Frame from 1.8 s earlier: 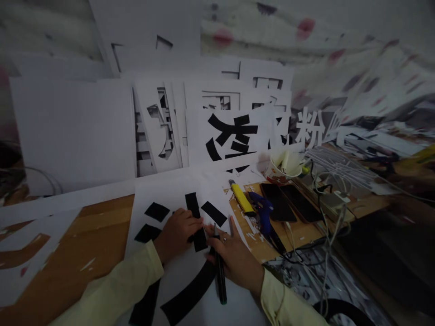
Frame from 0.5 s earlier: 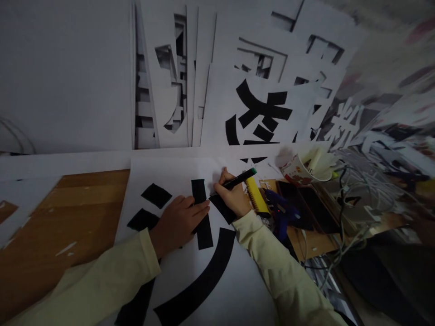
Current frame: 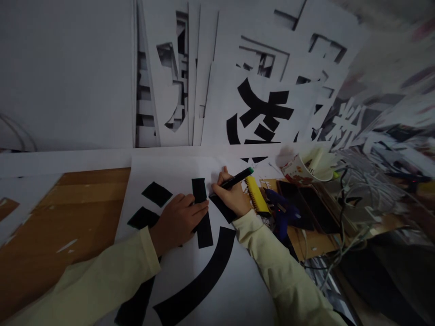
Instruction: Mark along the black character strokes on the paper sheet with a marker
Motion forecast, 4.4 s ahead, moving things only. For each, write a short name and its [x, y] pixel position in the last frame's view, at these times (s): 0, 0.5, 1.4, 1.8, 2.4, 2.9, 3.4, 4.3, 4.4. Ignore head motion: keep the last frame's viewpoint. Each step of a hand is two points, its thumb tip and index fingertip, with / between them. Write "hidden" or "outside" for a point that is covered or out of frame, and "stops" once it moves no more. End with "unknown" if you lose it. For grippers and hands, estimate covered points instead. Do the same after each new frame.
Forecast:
black marker with green end: [233, 181] [233, 181] [236, 179] [237, 179] [240, 179] [243, 180] [246, 185] [250, 188] [251, 189]
right hand: [214, 184]/[224, 189] [214, 184]/[224, 189] [217, 183]/[226, 188] [217, 182]/[226, 188] [222, 181]/[230, 186] [223, 181]/[231, 188] [225, 184]/[234, 191] [230, 188]/[238, 195] [230, 189]/[238, 195]

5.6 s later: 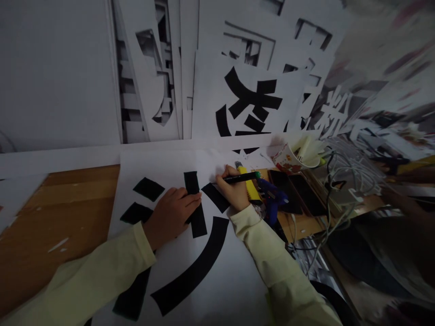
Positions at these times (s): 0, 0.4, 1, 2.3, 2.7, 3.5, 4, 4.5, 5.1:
black marker with green end: [239, 178] [240, 178] [242, 180] [249, 185] [252, 188] [256, 196] [257, 196] [265, 208] [266, 227]
right hand: [217, 176]/[225, 182] [219, 178]/[228, 183] [221, 180]/[230, 186] [226, 185]/[234, 190] [228, 187]/[237, 193] [232, 191]/[240, 197] [234, 194]/[243, 200] [237, 196]/[242, 208] [238, 208]/[245, 219]

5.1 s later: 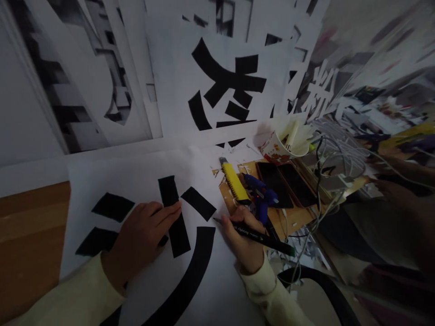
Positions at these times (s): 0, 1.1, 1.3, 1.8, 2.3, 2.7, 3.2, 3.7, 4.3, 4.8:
black marker with green end: [255, 235] [245, 241] [245, 242] [246, 242] [248, 240] [251, 238] [254, 240] [263, 248] [224, 215] [223, 214]
right hand: [222, 216]/[231, 228] [217, 222]/[219, 228] [217, 222]/[218, 227] [218, 220]/[219, 229] [222, 216]/[223, 225] [224, 214]/[228, 225] [227, 214]/[230, 223] [228, 226]/[235, 239] [201, 203]/[209, 215] [199, 203]/[209, 215]

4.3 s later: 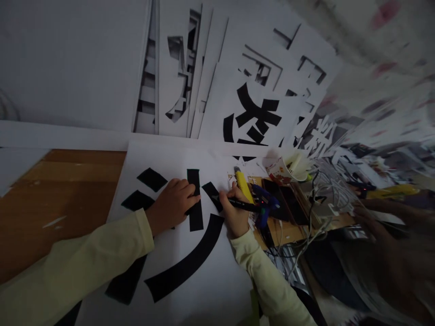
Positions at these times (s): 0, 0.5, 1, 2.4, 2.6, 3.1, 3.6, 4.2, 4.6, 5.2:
black marker with green end: [239, 205] [238, 204] [238, 204] [238, 206] [238, 207] [240, 208] [242, 211] [248, 216] [251, 219] [258, 220]
right hand: [222, 192]/[226, 203] [220, 191]/[226, 203] [219, 192]/[226, 203] [221, 194]/[227, 205] [222, 195]/[229, 206] [223, 197]/[229, 209] [225, 199]/[232, 211] [228, 203]/[235, 215] [230, 205]/[237, 217] [238, 201]/[241, 214]

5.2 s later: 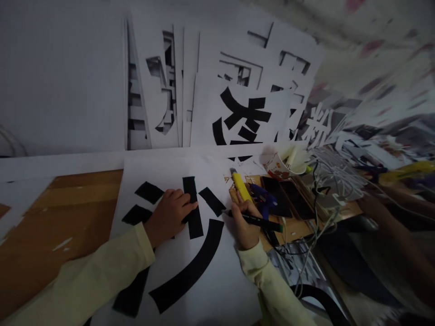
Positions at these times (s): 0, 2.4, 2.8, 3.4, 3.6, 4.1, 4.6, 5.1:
black marker with green end: [254, 220] [241, 229] [244, 227] [243, 221] [242, 221] [240, 220] [243, 222] [245, 222]
left hand: [184, 209]/[197, 204] [170, 206]/[188, 206] [174, 227]/[190, 228] [174, 227]/[191, 228] [174, 226]/[190, 228] [173, 225]/[190, 228] [174, 227]/[191, 228] [171, 225]/[189, 228]
right hand: [233, 203]/[238, 216] [224, 207]/[225, 209] [225, 207]/[232, 208] [223, 209]/[231, 222] [222, 209]/[230, 222] [221, 210]/[228, 223] [224, 210]/[231, 223] [225, 210]/[233, 223]

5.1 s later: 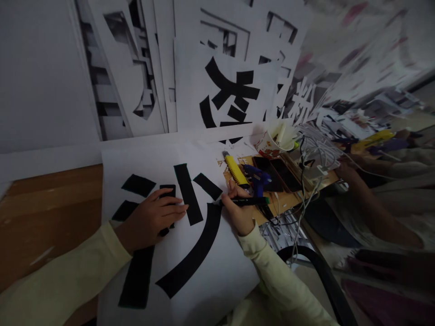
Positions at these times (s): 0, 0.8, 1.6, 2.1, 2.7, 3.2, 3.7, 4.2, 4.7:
black marker with green end: [244, 201] [249, 201] [252, 202] [248, 201] [253, 202] [264, 212] [258, 216] stops
left hand: [169, 215]/[189, 215] [171, 215]/[188, 215] [173, 216]/[190, 215] [171, 215]/[190, 214] [172, 216]/[191, 215] [172, 216]/[191, 214] [172, 216]/[197, 211] [174, 217]/[193, 215] [175, 218]/[190, 215]
right hand: [223, 193]/[231, 204] [227, 195]/[234, 204] [232, 193]/[241, 205] [226, 194]/[234, 205] [233, 193]/[242, 205] [243, 194]/[245, 205] [238, 201]/[243, 216] [236, 202]/[241, 215] [236, 204]/[242, 218]

